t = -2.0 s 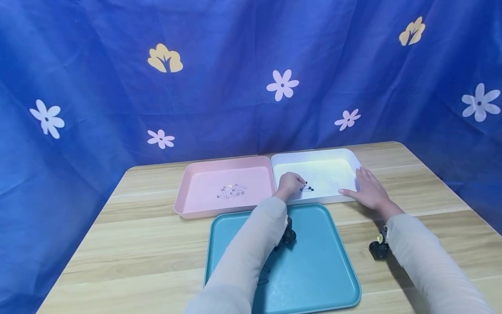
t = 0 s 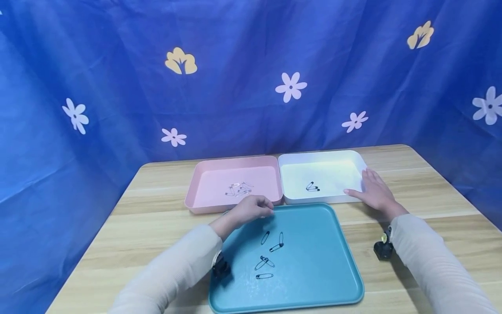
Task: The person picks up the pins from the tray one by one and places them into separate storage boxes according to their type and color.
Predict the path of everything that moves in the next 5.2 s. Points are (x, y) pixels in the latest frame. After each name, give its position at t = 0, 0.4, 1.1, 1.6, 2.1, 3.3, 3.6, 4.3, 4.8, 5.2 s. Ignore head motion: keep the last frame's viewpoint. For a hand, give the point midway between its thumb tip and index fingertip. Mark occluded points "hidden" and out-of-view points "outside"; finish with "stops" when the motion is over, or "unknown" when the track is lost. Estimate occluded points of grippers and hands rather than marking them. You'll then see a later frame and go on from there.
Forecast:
black safety pin: (265, 237) (265, 237) (267, 239) (271, 226) (286, 207) (310, 181) stops
left hand: (261, 211) (253, 231) (250, 240) (256, 230) (272, 209) (294, 183) stops

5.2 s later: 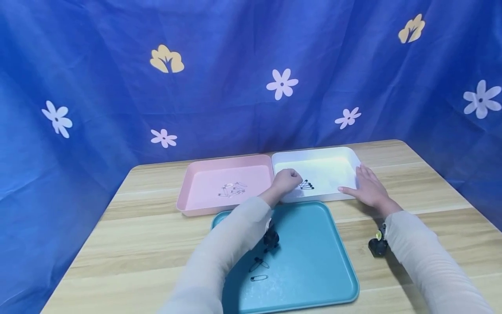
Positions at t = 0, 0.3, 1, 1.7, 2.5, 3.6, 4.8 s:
black safety pin: (275, 239) (275, 239) (275, 239) (275, 239) (282, 242) (292, 200) (302, 176)
left hand: (287, 181) (282, 189) (267, 213) (259, 236) (266, 244) (276, 202) (286, 179)

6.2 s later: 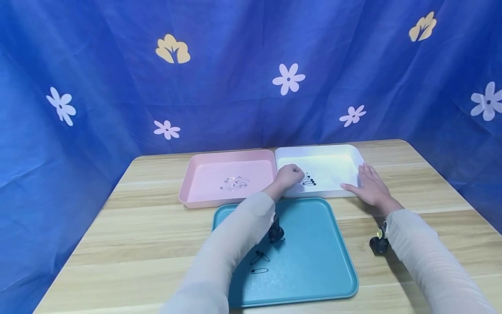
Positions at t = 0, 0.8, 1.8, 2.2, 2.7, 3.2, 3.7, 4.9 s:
black safety pin: (277, 241) (277, 241) (277, 241) (276, 241) (279, 241) (286, 223) (295, 191) (300, 175)
left hand: (289, 175) (280, 192) (264, 235) (262, 244) (262, 243) (269, 226) (280, 193) (284, 176)

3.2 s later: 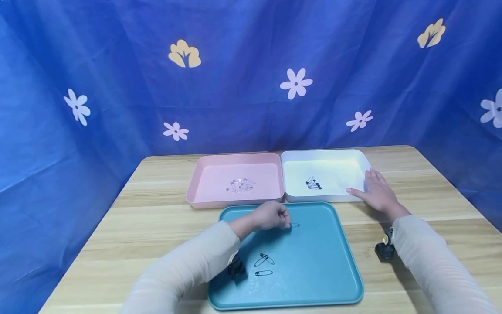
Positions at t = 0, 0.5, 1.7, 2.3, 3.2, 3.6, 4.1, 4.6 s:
black safety pin: (292, 225) (301, 194) (306, 179) stops
left hand: (275, 227) (286, 195) (290, 179) (288, 178) (286, 179) (279, 191) (264, 215) (251, 250)

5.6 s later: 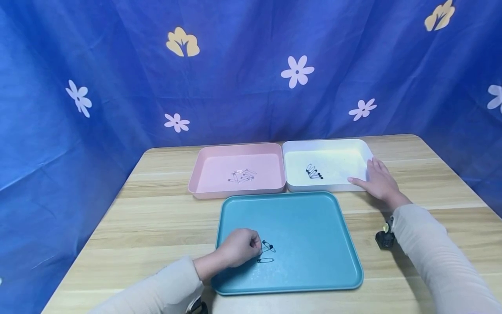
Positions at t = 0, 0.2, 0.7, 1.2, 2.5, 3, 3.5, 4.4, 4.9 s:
black safety pin: (264, 249) (265, 248) (265, 241) (275, 218) (320, 166) (323, 171) stops
left hand: (245, 253) (244, 250) (245, 239) (255, 216) (304, 166) (307, 169) (309, 171) (303, 169) (287, 180)

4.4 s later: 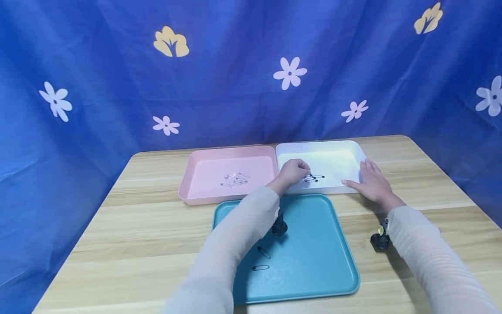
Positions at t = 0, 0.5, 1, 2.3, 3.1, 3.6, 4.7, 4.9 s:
black safety pin: (264, 253) (264, 253) (264, 253) (264, 253) (267, 250) (284, 207) (312, 166) (313, 165)
left hand: (297, 171) (282, 184) (261, 202) (249, 253) (250, 249) (267, 207) (296, 169) (298, 168)

